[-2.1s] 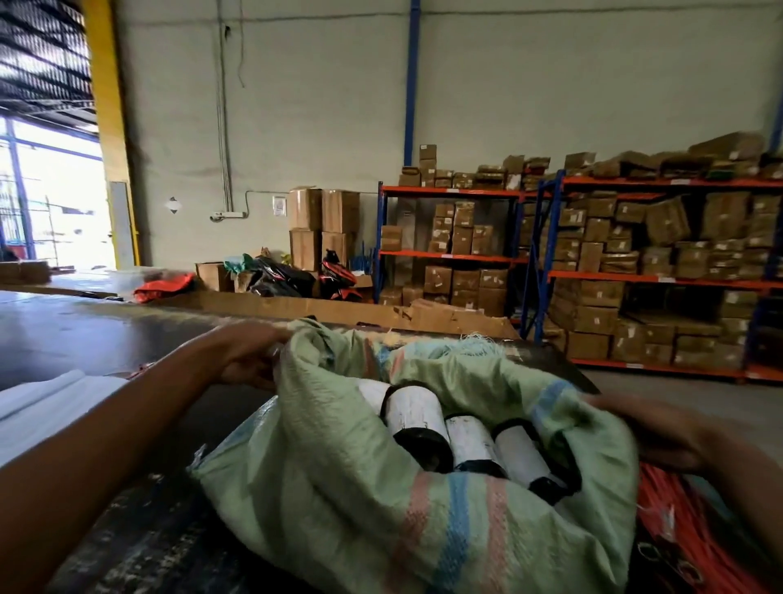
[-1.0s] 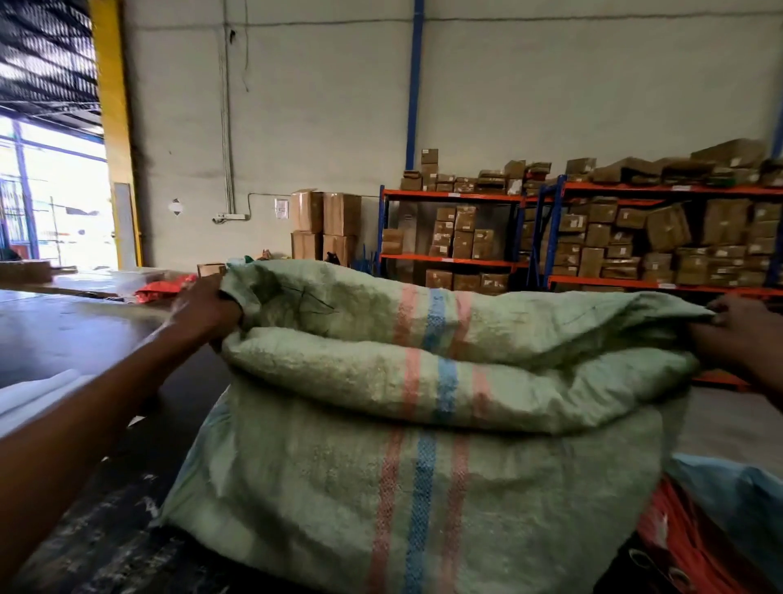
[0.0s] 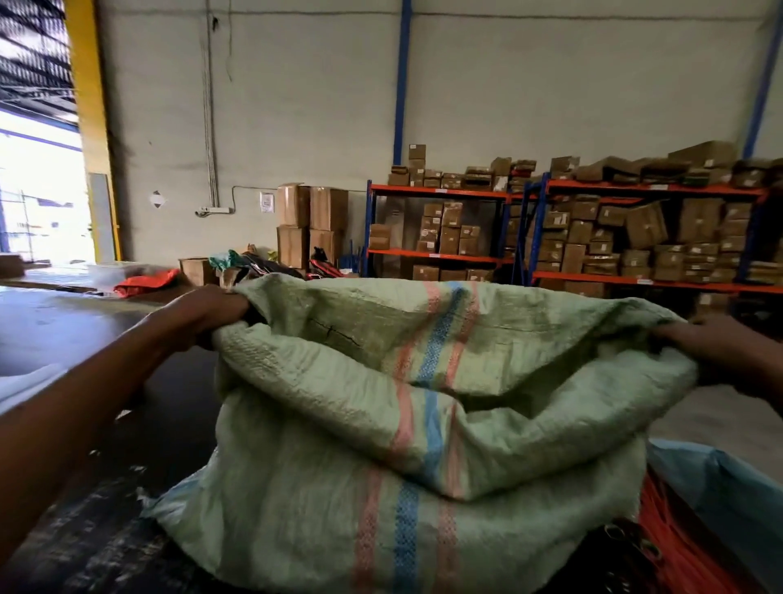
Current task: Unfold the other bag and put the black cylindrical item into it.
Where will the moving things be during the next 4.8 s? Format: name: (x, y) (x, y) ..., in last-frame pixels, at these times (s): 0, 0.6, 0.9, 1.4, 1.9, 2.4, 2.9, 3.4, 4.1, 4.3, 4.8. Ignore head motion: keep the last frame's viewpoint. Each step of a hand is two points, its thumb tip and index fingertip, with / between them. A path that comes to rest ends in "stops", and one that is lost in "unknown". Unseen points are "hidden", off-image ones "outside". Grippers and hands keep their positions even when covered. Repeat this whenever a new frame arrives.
green striped woven sack: (422, 435) (411, 430) (430, 478) (390, 461) (379, 525) (393, 495) (389, 552) (399, 455) (386, 483) (390, 549) (375, 511)
left hand: (256, 314)/(251, 314) (190, 313)/(178, 292) (209, 339)/(224, 341) (85, 351)/(75, 332) (157, 392)/(165, 393) (79, 428)/(79, 431) (167, 343)/(197, 342) (137, 327)/(143, 334) (105, 366)/(87, 351) (149, 365)/(163, 360) (114, 355)/(110, 344)
right hand: (646, 346)/(658, 350) (699, 336)/(716, 337) (693, 348)/(697, 360) outside (682, 376)/(659, 394) outside (728, 331)/(691, 343) (761, 336)/outside outside (767, 366)/(774, 379) outside/(780, 357)

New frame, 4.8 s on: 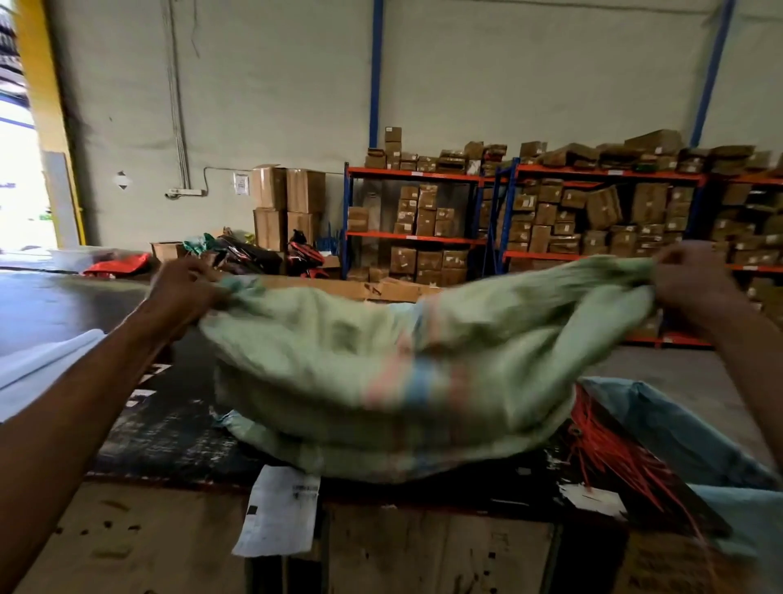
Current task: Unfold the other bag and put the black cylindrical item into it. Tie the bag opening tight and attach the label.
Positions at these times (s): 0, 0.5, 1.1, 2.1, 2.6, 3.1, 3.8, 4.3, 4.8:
green striped woven sack: (404, 374) (413, 357) (390, 343) (408, 266) (432, 244) (420, 299) (402, 331) (396, 352) (389, 370)
left hand: (231, 291)/(225, 285) (228, 251)/(226, 235) (351, 183)/(355, 180) (424, 152)/(427, 157) (502, 121)/(487, 107) (433, 250)/(418, 246) (428, 270)/(424, 278) (431, 288)/(422, 293) (409, 289)/(391, 299)
right hand: (627, 287)/(624, 279) (644, 254)/(636, 256) (454, 291)/(469, 316) (461, 86)/(456, 90) (455, 156)/(456, 140) (462, 221)/(454, 234) (412, 236)/(403, 234) (404, 261)/(401, 264) (425, 314)/(427, 334)

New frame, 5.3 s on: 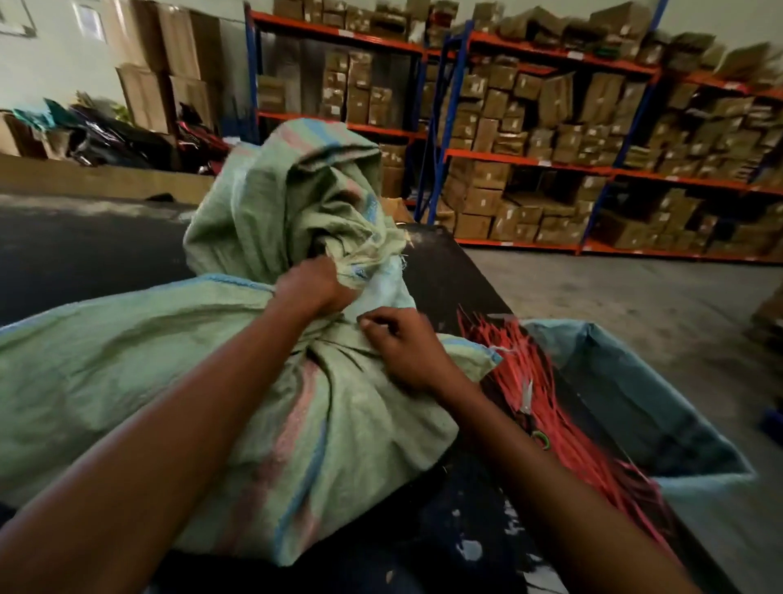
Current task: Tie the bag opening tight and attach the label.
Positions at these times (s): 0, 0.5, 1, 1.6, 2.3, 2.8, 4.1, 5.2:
green striped woven sack: (281, 374) (305, 367) (300, 373) (304, 366) (263, 343) (265, 332) (276, 392) (248, 389)
red plastic tie string: hidden hidden (500, 348) (558, 274) (335, 251) hidden (316, 263) (235, 252)
left hand: (354, 290)/(325, 272) (354, 286)/(318, 273) (350, 291)/(317, 271) (355, 286)/(323, 269) (299, 204)/(296, 214) (311, 206)/(315, 208) (330, 265)/(332, 277) (237, 248)/(256, 266)
right hand: (364, 320)/(357, 327) (517, 366)/(523, 378) (496, 358)/(504, 366) (572, 242)/(561, 250) (335, 237)/(339, 254) (309, 228)/(295, 237) (368, 291)/(381, 311) (267, 274)/(255, 271)

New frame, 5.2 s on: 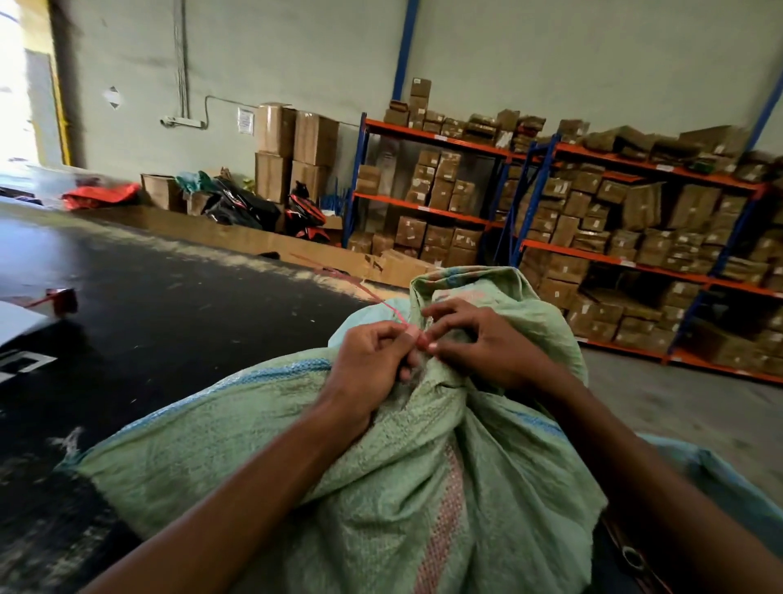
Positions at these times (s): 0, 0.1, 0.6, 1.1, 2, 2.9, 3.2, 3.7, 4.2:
green striped woven sack: (404, 453) (402, 457) (402, 457) (409, 453) (418, 456) (404, 456) (406, 453) (405, 472) (402, 468)
red plastic tie string: (410, 328) (418, 332) (423, 350) (434, 350) (451, 358) (435, 359) (433, 360) (431, 344) (413, 347)
left hand: (416, 326)/(427, 343) (418, 329)/(429, 349) (424, 352)/(429, 365) (432, 345)/(434, 364) (423, 342)/(416, 359) (401, 353)/(390, 370) (391, 343)/(388, 363) (427, 352)/(441, 350) (406, 337)/(417, 351)
right hand: (429, 350)/(419, 346) (424, 352)/(406, 337) (424, 360)/(418, 355) (450, 349)/(466, 377) (530, 315)/(493, 330) (577, 323)/(576, 348) (574, 323)/(577, 355) (421, 239)/(417, 270) (428, 336)/(424, 326)

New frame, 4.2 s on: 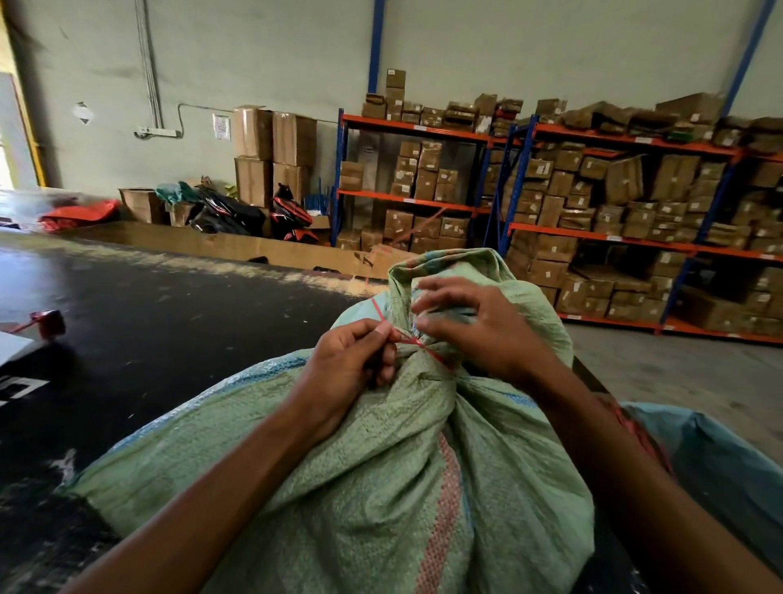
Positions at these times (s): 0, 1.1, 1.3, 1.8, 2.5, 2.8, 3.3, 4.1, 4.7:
green striped woven sack: (398, 453) (389, 457) (388, 453) (382, 444) (384, 450) (385, 440) (397, 427) stops
left hand: (392, 326)/(405, 339) (401, 348)/(407, 364) (404, 357)/(406, 371) (366, 330)/(366, 348) (296, 337)/(300, 369) (289, 344)/(262, 375) (140, 547)/(139, 534) outside outside
right hand: (414, 324)/(410, 314) (410, 355)/(403, 323) (404, 357)/(394, 325) (458, 360)/(462, 374) (445, 352)/(443, 339) (431, 362)/(435, 329) (229, 572)/(225, 554) outside outside

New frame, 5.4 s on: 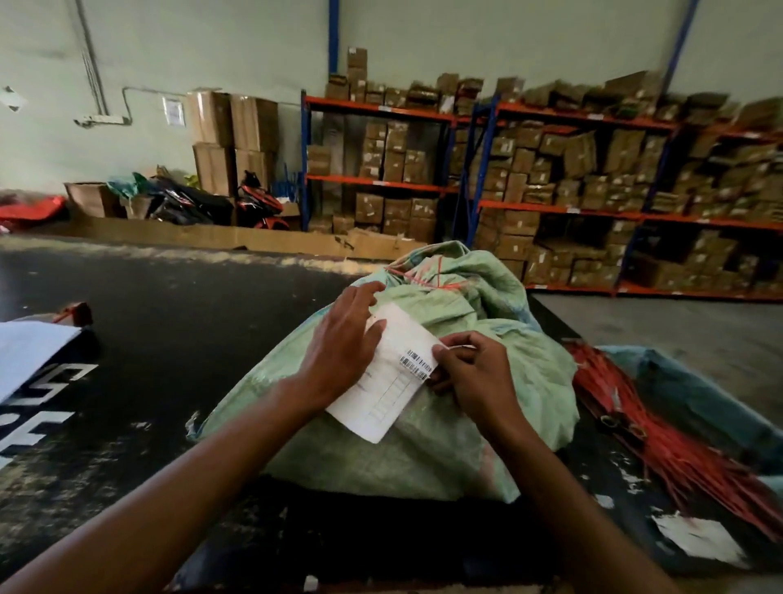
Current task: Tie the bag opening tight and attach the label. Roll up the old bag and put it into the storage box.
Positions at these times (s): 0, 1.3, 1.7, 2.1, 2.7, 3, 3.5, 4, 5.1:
green striped woven sack: (422, 386) (422, 386) (422, 386) (416, 386) (369, 330) (207, 318) (102, 420) (91, 401) (91, 401)
red plastic tie string: (434, 284) (434, 284) (434, 284) (437, 279) (383, 147) (125, 94) (66, 272) hidden hidden
white barcode shipping label: (385, 371) (379, 373) (371, 380) (370, 372) (326, 295) (187, 293) (149, 386) (110, 394) (110, 394)
light blue woven sack: (426, 274) (426, 274) (426, 274) (426, 274) (426, 274) (426, 274) (426, 274) (426, 299) (444, 315)
left hand: (384, 321)/(384, 288) (374, 400)/(404, 320) (357, 424)/(396, 326) (355, 303)/(344, 284) (247, 202)/(269, 227) (18, 209)/(56, 248) outside (358, 328)/(356, 315) (402, 366)/(397, 342)
right hand: (438, 346)/(440, 348) (361, 413)/(398, 323) (363, 442)/(398, 330) (454, 294)/(483, 289) (388, 198)/(387, 198) (200, 161)/(202, 167) (167, 320)/(186, 301) (403, 355)/(408, 324) (450, 386)/(440, 381)

